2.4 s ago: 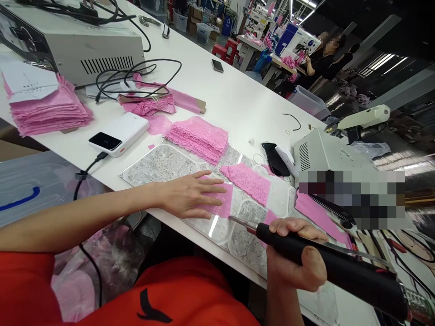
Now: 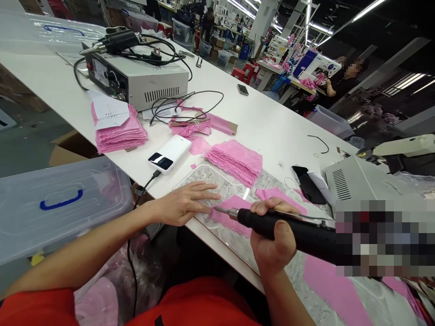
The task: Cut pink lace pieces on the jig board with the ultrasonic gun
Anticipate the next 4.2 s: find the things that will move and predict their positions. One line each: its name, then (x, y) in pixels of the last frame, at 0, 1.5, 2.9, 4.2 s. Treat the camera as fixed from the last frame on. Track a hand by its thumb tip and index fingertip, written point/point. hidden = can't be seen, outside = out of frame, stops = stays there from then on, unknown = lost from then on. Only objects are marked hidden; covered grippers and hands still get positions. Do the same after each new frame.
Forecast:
black ultrasonic gun: (309, 238) (330, 215) (320, 221) (358, 225)
left hand: (196, 207)/(211, 217) (200, 213)/(222, 218) (198, 213)/(218, 219) (196, 211)/(219, 215)
right hand: (278, 219)/(278, 214) (297, 196)/(296, 194) (289, 204)/(289, 202) (318, 205)/(315, 202)

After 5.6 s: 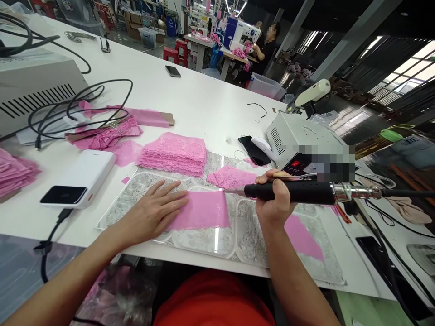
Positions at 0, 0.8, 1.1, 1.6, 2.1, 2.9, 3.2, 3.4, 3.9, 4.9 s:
black ultrasonic gun: (300, 192) (290, 190) (285, 190) (275, 191) (268, 190) (312, 201) (312, 200) (311, 199) (326, 207) (399, 218)
right hand: (274, 181)/(274, 179) (262, 181)/(263, 178) (258, 180)/(259, 179) (247, 181)/(248, 178) (240, 180)/(243, 180) (282, 193)/(281, 189) (280, 190)/(280, 188) (279, 189)/(280, 188) (293, 201)/(290, 195) (357, 205)/(353, 200)

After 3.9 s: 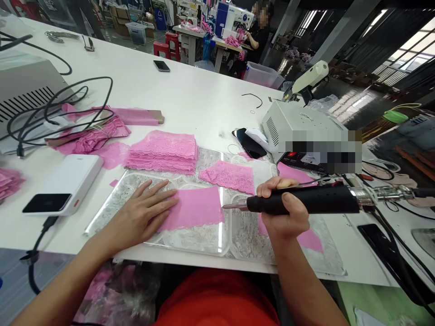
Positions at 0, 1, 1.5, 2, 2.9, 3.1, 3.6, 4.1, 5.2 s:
black ultrasonic gun: (318, 200) (398, 207) (386, 208) (400, 213) (372, 204) (370, 203) (430, 216) outside outside
left hand: (167, 212)/(180, 200) (158, 211)/(180, 203) (277, 256)/(278, 237) (267, 215)/(269, 209) (267, 218)/(269, 211) (268, 218)/(269, 211) (266, 218)/(269, 211) (266, 220)/(269, 209) (304, 233)/(304, 223)
right hand: (283, 196)/(281, 189) (353, 195)/(349, 190) (345, 194)/(345, 191) (364, 197)/(360, 193) (338, 190)/(335, 186) (337, 190)/(334, 187) (383, 198)/(379, 194) (402, 222)/(397, 216) (420, 232)/(413, 224)

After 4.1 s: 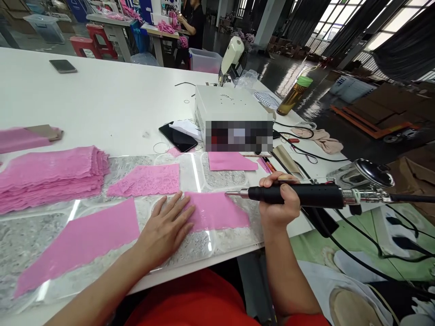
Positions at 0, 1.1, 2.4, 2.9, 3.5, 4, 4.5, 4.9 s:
black ultrasonic gun: (309, 197) (323, 202) (306, 195) (361, 219) (364, 225) (360, 224) (342, 217) (338, 214)
left hand: (189, 221)/(195, 208) (228, 220)/(231, 209) stops
right hand: (282, 188)/(280, 182) (296, 192)/(293, 186) (280, 188)/(281, 185) (323, 209)/(318, 200) (324, 216)/(322, 207) (322, 216)/(319, 208) (307, 209)/(305, 200) (303, 208)/(302, 200)

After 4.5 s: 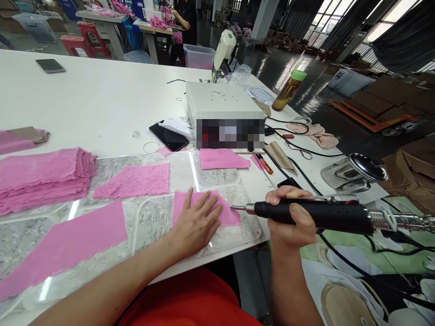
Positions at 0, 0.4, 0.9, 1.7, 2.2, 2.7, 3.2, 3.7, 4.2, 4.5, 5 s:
black ultrasonic gun: (326, 216) (322, 212) (304, 202) (283, 195) (267, 194) (264, 192) (267, 193) (263, 192) (250, 191) (249, 194) (226, 198)
left hand: (220, 220)/(222, 207) (219, 220)/(221, 208) (221, 221)/(222, 207) (190, 216)/(198, 205) (175, 215)/(184, 203) (176, 215)/(181, 204) (177, 215)/(181, 203) (177, 216)/(181, 204) (179, 216)/(181, 204) (174, 227)/(176, 214) (171, 259)/(178, 237)
right hand: (292, 207)/(290, 199) (288, 207)/(287, 199) (273, 196)/(273, 188) (254, 189)/(255, 183) (241, 189)/(242, 181) (239, 187)/(241, 181) (241, 188)/(243, 183) (237, 186)/(239, 181) (225, 185)/(227, 182) (223, 187)/(224, 182) (203, 193)/(204, 187)

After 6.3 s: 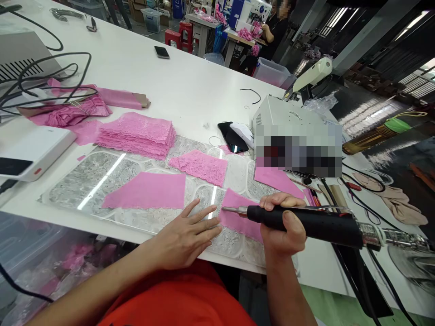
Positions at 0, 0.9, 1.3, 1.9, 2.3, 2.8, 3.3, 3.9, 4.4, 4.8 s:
black ultrasonic gun: (317, 225) (324, 263) (326, 277) stops
pink lace piece: (148, 191) (148, 191) (148, 191) (145, 195) (143, 197) (140, 200) (134, 197) (118, 129) hidden hidden
pink lace piece: (243, 216) (240, 204) (198, 196) (168, 192) (159, 191) (153, 193) (149, 190) (125, 126) (128, 124) (128, 124)
left hand: (211, 241)/(224, 232) (273, 234)/(274, 236) (171, 179)/(174, 179) (121, 197)/(124, 196) (112, 199)/(115, 202) (105, 202)/(117, 196) (103, 186)/(109, 193) (86, 120)/(89, 123) (177, 165)/(183, 168) (184, 148)/(184, 151)

